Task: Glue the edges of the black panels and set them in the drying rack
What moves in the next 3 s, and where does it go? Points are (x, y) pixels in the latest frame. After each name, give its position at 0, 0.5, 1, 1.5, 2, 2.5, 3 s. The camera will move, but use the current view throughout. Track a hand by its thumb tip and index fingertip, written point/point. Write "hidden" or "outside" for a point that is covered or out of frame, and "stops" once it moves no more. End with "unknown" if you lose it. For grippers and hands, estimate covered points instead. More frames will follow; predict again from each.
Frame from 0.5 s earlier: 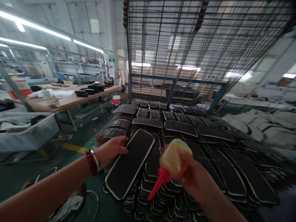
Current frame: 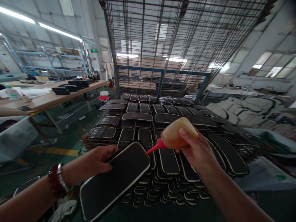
glue bottle with red nozzle: (178, 134) (178, 137) (171, 145) (164, 157) (162, 165) (164, 165) (156, 143)
black panel with white edging: (116, 180) (117, 175) (119, 171) (120, 169) (118, 158) (118, 151) (132, 176)
left hand: (118, 172)/(125, 162) (118, 165)/(125, 156) (122, 159)/(125, 151) (122, 154)/(124, 146) (117, 146)/(118, 140) (110, 145)/(109, 140) (124, 162)/(128, 149)
right hand: (181, 130)/(180, 126) (181, 133)/(180, 132) (175, 140)/(173, 140) (168, 153)/(167, 149) (165, 162)/(166, 153) (169, 160)/(167, 155) (160, 140)/(162, 135)

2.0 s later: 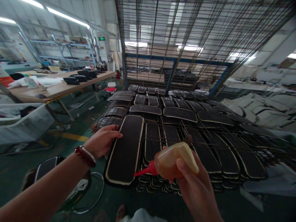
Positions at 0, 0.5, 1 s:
glue bottle with red nozzle: (173, 162) (175, 162) (167, 138)
black panel with white edging: (126, 149) (125, 142) (139, 169)
left hand: (125, 138)/(126, 131) (117, 136)/(117, 131) (132, 154)/(136, 142)
right hand: (178, 160)/(178, 149) (181, 158)/(178, 151) (173, 135)/(174, 130)

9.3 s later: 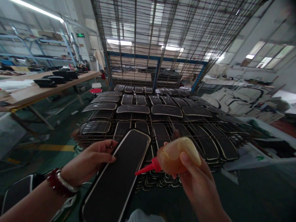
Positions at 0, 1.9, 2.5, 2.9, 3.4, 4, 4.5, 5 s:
glue bottle with red nozzle: (176, 157) (192, 145) (152, 158) (148, 154) (147, 159) (180, 127) (177, 129) (171, 139)
black panel with white edging: (118, 176) hidden (132, 131) (118, 141) (115, 160) (110, 180) (110, 173) (115, 168)
right hand: (181, 154)/(178, 145) (194, 146)/(198, 136) (157, 153)/(151, 149) (154, 146)/(147, 141) (150, 147)/(143, 148) (184, 122)/(182, 117) (181, 125)/(180, 122) (176, 134)/(174, 132)

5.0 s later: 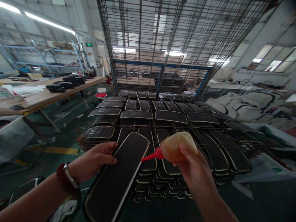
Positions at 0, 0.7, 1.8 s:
glue bottle with red nozzle: (177, 148) (171, 164) (168, 142)
black panel with white edging: (118, 177) (122, 169) (128, 170)
left hand: (121, 165)/(125, 155) (124, 153)/(125, 146) (124, 156)/(126, 148)
right hand: (181, 143)/(179, 140) (175, 161)/(175, 151) (172, 137)/(171, 135)

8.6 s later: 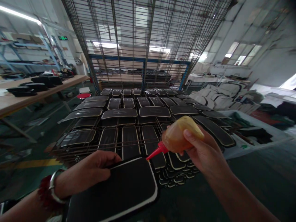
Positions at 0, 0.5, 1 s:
glue bottle with red nozzle: (181, 135) (185, 143) (192, 146)
left hand: (114, 182)/(126, 177) (114, 177)/(124, 173) (109, 176)/(118, 166)
right hand: (184, 131)/(180, 126) (188, 137)/(183, 131) (198, 140)/(192, 136)

